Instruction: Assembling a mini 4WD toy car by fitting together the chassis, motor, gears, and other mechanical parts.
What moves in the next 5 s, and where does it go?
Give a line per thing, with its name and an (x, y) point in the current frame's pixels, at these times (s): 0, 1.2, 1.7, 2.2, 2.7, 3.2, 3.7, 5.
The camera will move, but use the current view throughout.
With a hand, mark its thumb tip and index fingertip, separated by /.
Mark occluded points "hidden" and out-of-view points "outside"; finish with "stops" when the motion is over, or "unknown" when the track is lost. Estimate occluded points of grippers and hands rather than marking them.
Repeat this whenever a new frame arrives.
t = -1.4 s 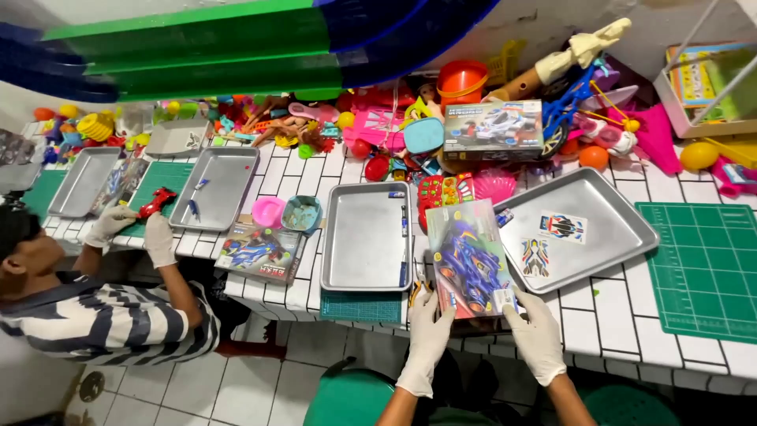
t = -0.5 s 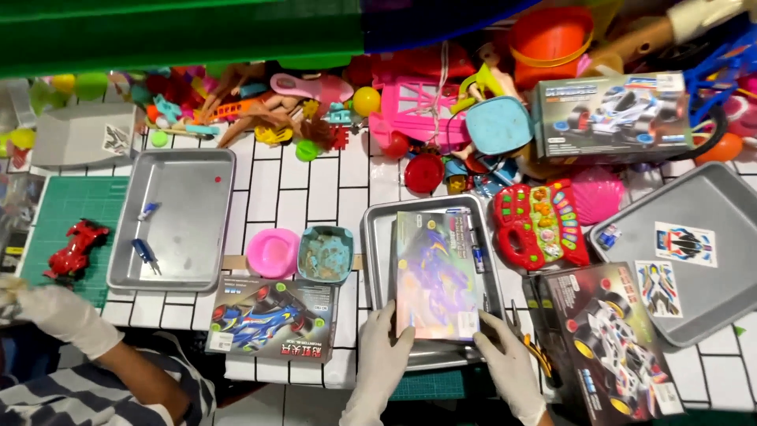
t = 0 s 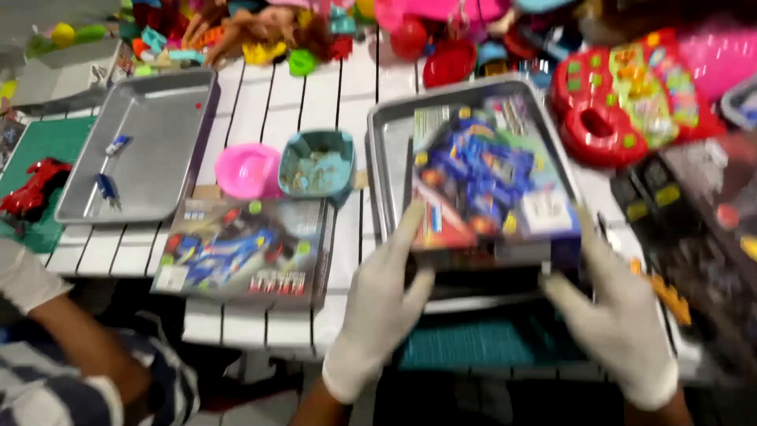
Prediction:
box lid with blue car picture: (487, 178) (404, 171) (424, 202) (416, 198) stops
gray cardboard box base: (491, 270) (477, 227) (449, 248) (431, 246) (432, 243) (430, 252) (437, 254) (437, 254)
black car chassis: hidden (505, 238) (462, 248) (446, 242) (442, 236) (446, 255) (447, 242) (388, 199)
red car body shell: hidden (472, 240) (434, 256) (416, 249) (412, 244) (416, 257) (426, 263) (425, 254)
left hand: (422, 268)/(417, 207) (361, 120)/(360, 158) (391, 178)/(380, 191) (428, 280)/(401, 225) (420, 271)/(423, 268) (428, 272)/(416, 266) (426, 183)/(426, 176) (394, 194)/(394, 192)
right hand: (548, 279)/(580, 203) (534, 239)/(528, 221) (489, 236)/(481, 226) (467, 280)/(463, 248) (458, 271)/(456, 265) (459, 250)/(453, 229) (440, 243)/(436, 216) (429, 246)/(422, 229)

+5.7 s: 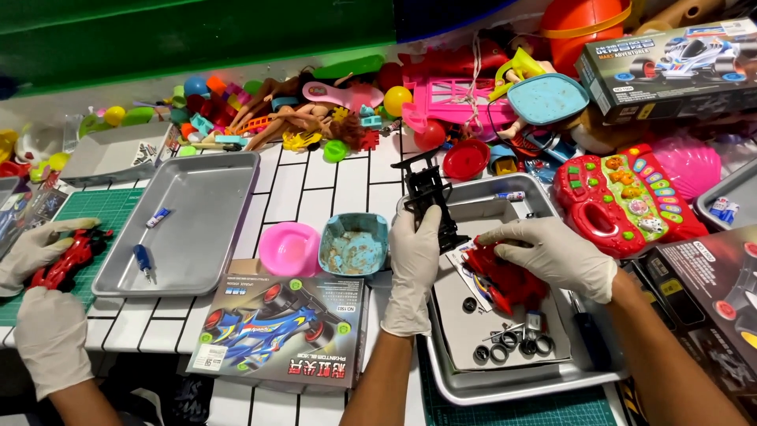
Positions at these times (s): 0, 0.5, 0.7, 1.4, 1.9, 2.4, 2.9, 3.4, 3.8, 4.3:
black car chassis: (429, 201) (421, 198) (422, 198) (420, 196) (428, 200) (430, 201) (444, 205) (454, 203) (461, 204) (465, 211)
red car body shell: (506, 276) (495, 280) (489, 281) (498, 260) stops
left hand: (436, 208)/(432, 201) (429, 208)/(428, 205) (429, 209)/(426, 206) (430, 211)/(427, 207) (436, 207)/(438, 205) (436, 209)/(434, 196) (456, 212)/(454, 208) (466, 216)/(463, 212) (473, 218)/(470, 214) (469, 222)/(471, 212)
right hand: (496, 253)/(479, 243) (492, 271)/(484, 234) (488, 296)/(473, 245) (498, 255)/(501, 243) (529, 313)/(530, 312) (510, 310)/(516, 313) (499, 262)/(498, 245) (504, 241)/(500, 233) (503, 241)/(498, 236) (500, 244)/(493, 241)

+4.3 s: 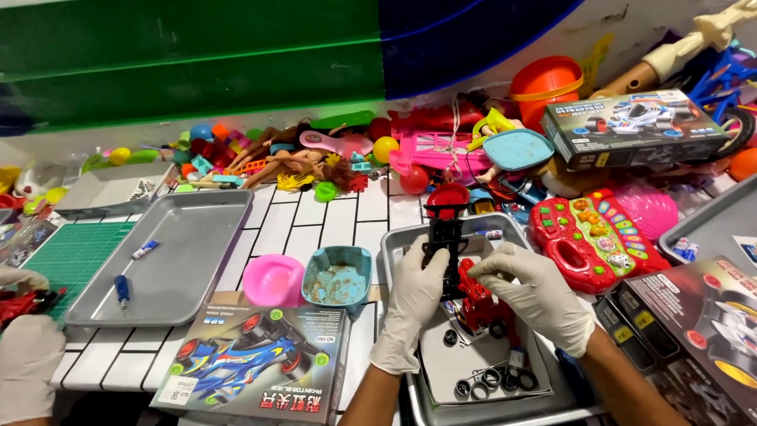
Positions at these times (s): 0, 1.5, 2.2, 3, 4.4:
black car chassis: (446, 246) (459, 257) (452, 256) (458, 255) (397, 239)
red car body shell: (483, 301) (483, 301) (483, 301) (483, 301) (470, 260)
left hand: (447, 251)/(449, 243) (457, 255)/(455, 241) (458, 251)/(449, 234) (463, 256)/(460, 239) (402, 240)/(386, 228)
right hand: (478, 275)/(470, 271) (479, 243)/(473, 239) (468, 248)/(462, 238) (472, 248)/(467, 237) (481, 285)/(480, 265)

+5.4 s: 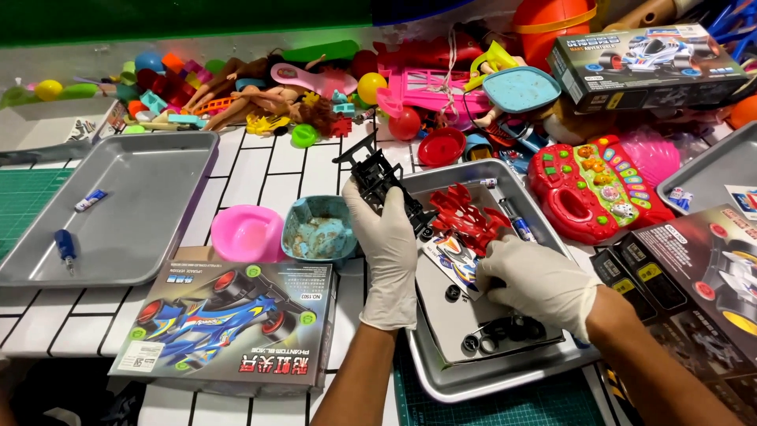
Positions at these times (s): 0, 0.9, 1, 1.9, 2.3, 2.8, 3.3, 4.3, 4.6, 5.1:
black car chassis: (382, 183) (393, 182) (396, 186) (426, 195) (443, 203) (444, 206) stops
left hand: (394, 189)/(370, 171) (402, 189)/(386, 167) (405, 190)/(391, 166) (436, 201)/(427, 181) (443, 194)/(444, 171) (444, 197)/(440, 173) (443, 192)/(442, 170) (444, 196)/(438, 177) stops
right hand: (490, 297)/(484, 283) (486, 258)/(480, 257) (491, 240)/(483, 242) (483, 207)/(484, 182) (452, 178)/(449, 168) (452, 184)/(449, 175) (448, 191)/(446, 182) (464, 181)/(451, 183) (463, 184)/(454, 192) (470, 185)/(448, 185)

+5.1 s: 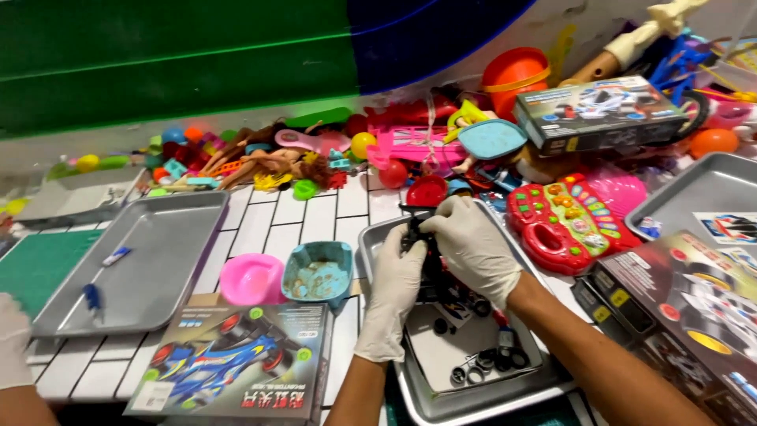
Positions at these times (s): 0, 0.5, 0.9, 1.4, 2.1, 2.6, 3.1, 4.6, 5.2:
black car chassis: (423, 251) (423, 248) (404, 239) (380, 236) (378, 232) (414, 246) (432, 265) (445, 303) (445, 303)
red car body shell: (442, 270) (442, 270) (442, 270) (444, 248) (448, 259) stops
small silver motor: (505, 338) (505, 338) (505, 338) (505, 338) hidden hidden hidden (465, 244) (457, 243)
left hand: (422, 239)/(419, 224) (423, 239)/(415, 219) (403, 239)/(385, 216) (384, 237)/(355, 221) (382, 235)/(354, 214) (412, 245)/(394, 218) (430, 256)/(409, 222) (453, 251)/(452, 251) (447, 244)/(445, 247)
right hand: (442, 228)/(424, 230) (448, 220)/(428, 216) (452, 248)/(454, 234) (453, 247)/(451, 225) (499, 340)/(483, 347) (510, 341)/(517, 349) (517, 344)/(498, 344) (459, 250)/(451, 235) (454, 247)/(451, 232)

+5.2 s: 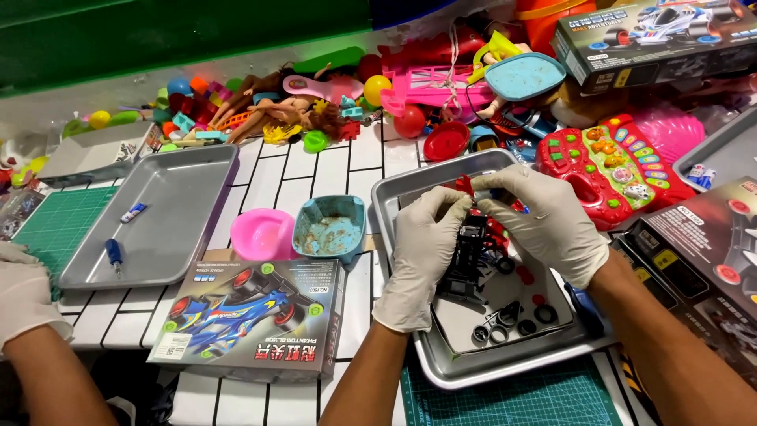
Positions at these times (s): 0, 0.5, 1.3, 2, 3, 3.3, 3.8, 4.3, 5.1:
black car chassis: (466, 258) (466, 258) (466, 258) (466, 258) (468, 256) (466, 243) (462, 228) (482, 239) (475, 239)
small silver motor: (483, 195) (477, 201) (492, 188) (473, 206) (491, 233) (467, 216) (462, 197) (483, 201) (478, 199)
left hand: (471, 197)/(468, 201) (464, 198)/(463, 206) (470, 189)/(493, 194) (466, 198)/(483, 200) (447, 233)/(440, 237) (450, 227)/(443, 226) (469, 201)/(456, 184) (488, 224)/(486, 194) (458, 196)/(471, 195)
right hand: (479, 200)/(476, 183) (473, 201)/(474, 191) (486, 193)/(483, 164) (468, 210)/(470, 190) (492, 248)/(487, 227) (483, 234)/(483, 209) (478, 213)/(482, 185) (478, 209)/(482, 184) (483, 210)/(477, 190)

